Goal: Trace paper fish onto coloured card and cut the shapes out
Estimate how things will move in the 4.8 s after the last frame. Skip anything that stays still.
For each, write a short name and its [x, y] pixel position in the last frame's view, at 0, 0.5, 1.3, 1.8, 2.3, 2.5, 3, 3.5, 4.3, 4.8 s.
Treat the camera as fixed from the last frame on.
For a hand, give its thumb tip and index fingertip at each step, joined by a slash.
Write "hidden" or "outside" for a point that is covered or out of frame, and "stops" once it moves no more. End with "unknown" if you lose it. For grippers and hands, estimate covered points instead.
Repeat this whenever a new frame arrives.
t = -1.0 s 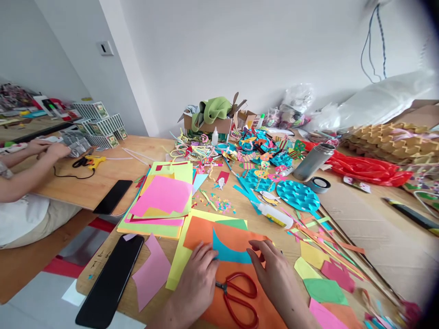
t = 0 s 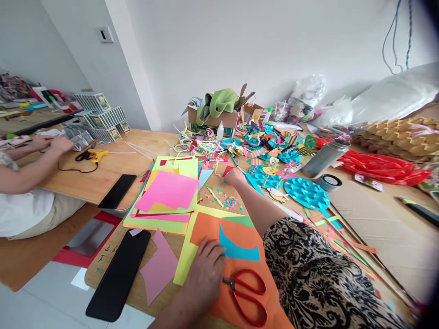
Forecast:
small curved blue card scrap: [233, 249] [233, 249] [233, 249] [233, 249] [233, 249] [233, 249] [233, 249] [233, 249] [225, 247] [229, 191]
white paper fish template: hidden hidden [233, 248] [231, 250] [231, 249] [231, 250] [231, 248] [234, 185] [234, 174] [234, 174]
left hand: [216, 264]/[230, 260] [215, 266]/[230, 261] [216, 265]/[227, 263] [214, 266]/[226, 265] [214, 265]/[228, 262] [214, 265]/[227, 263] [215, 264]/[228, 263] [214, 265]/[227, 266] [209, 269]/[226, 246] [180, 216]/[186, 206]
right hand: [224, 175]/[228, 172] [226, 174]/[231, 172] [238, 251]/[238, 248] [242, 247]/[237, 243] [245, 250]/[238, 249] [245, 251]/[238, 251] [246, 251]/[240, 252] [239, 192]/[240, 193] [238, 248]/[232, 247] [236, 195]/[235, 195]

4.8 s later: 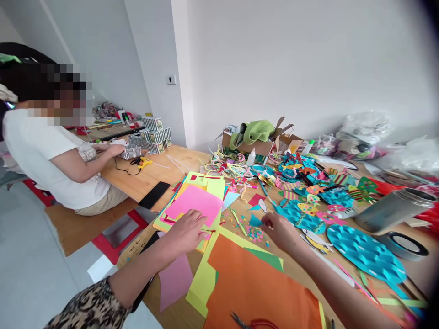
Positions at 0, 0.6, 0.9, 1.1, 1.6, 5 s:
small curved blue card scrap: [256, 220] [255, 205] stops
stack of coloured card with pink top sheet: [194, 207] [195, 207] [194, 206] [194, 207] [194, 207] [196, 195]
left hand: [203, 231]/[209, 224] [200, 214]/[198, 209] [200, 216]/[199, 207] [200, 216]/[199, 206] [199, 217]/[199, 207] [197, 213]/[194, 212]
right hand: [262, 227]/[261, 227] [219, 196]/[220, 197] [219, 194]/[221, 195] [220, 193]/[222, 195] [221, 193]/[221, 195] [189, 190]/[189, 197]

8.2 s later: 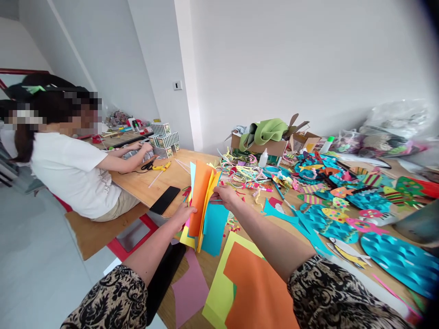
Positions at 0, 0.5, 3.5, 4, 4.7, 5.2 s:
large blue card with round cutout: [215, 228] [214, 228] outside outside outside outside
stack of coloured card with pink top sheet: [198, 203] [197, 205] [203, 212] stops
left hand: [199, 209]/[201, 208] [204, 208]/[201, 209] [229, 231]/[218, 222] [258, 314]/[259, 280] outside outside
right hand: [209, 186]/[208, 188] [208, 187]/[208, 188] [348, 314]/[338, 314] outside outside outside

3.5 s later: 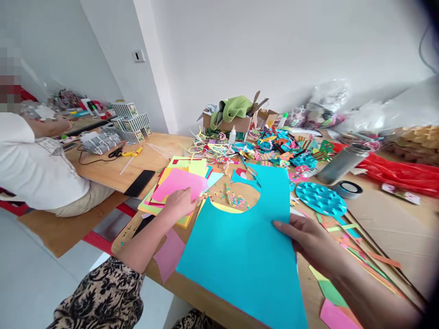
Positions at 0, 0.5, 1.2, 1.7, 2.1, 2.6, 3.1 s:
large blue card with round cutout: [246, 251] [218, 288] [229, 297] [238, 286] [236, 289] [230, 299] [227, 297]
red-handled scissors: hidden hidden hidden [289, 296] [355, 251] [356, 261] [356, 261]
left hand: [201, 198]/[192, 193] [220, 245]/[223, 226] [229, 294]/[240, 267] [225, 287]/[239, 267] [222, 289]/[237, 266] [230, 293]/[237, 265] outside
right hand: [271, 227]/[269, 230] [249, 265]/[249, 270] [272, 288]/[259, 284] [334, 321]/[298, 294] [379, 266]/[374, 269] [267, 249]/[257, 241] [258, 254]/[255, 254]

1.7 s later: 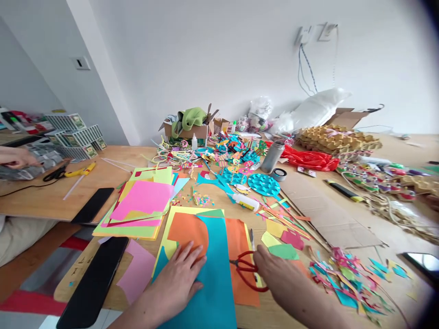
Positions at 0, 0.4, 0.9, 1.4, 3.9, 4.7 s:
white paper fish template: [207, 175] [207, 175] [207, 175] [207, 175] hidden [206, 157]
large blue card with round cutout: [209, 279] [209, 282] [204, 294] [200, 292] [208, 221] [204, 228]
red-handled scissors: [247, 268] [285, 218] [286, 222] stops
left hand: [198, 284]/[209, 260] [196, 288]/[208, 260] [203, 288]/[207, 259] outside [181, 233]/[179, 214] [181, 232]/[179, 212]
right hand: [277, 274]/[255, 265] [300, 224]/[298, 228] [229, 236]/[221, 232] [223, 243]/[222, 244] [204, 175]/[206, 173] [206, 164]/[209, 162]

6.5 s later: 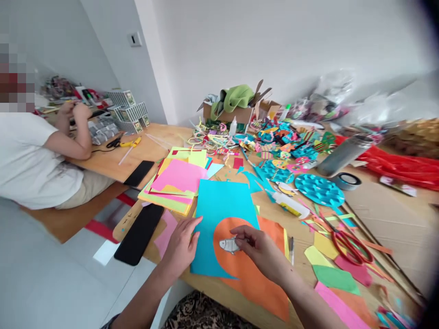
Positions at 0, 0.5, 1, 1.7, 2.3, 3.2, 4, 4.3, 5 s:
white paper fish template: [230, 245] [202, 262] [205, 264] [208, 265] [212, 263] [222, 255] [219, 250] stops
large blue card with round cutout: [221, 214] [221, 214] [221, 214] [221, 214] [224, 210] [237, 205] stops
left hand: [197, 230]/[204, 217] [187, 273]/[201, 267] [186, 273]/[200, 268] [194, 270]/[205, 261] [199, 269]/[209, 259] [213, 272]/[218, 264] [212, 271]/[217, 261] stops
right hand: [235, 238]/[230, 235] [209, 260]/[207, 265] [229, 254]/[225, 248] [240, 185]/[246, 180] [240, 182]/[241, 180] [231, 257]/[232, 256] [229, 251]/[229, 254] [240, 239]/[234, 240] [233, 253]/[227, 255]

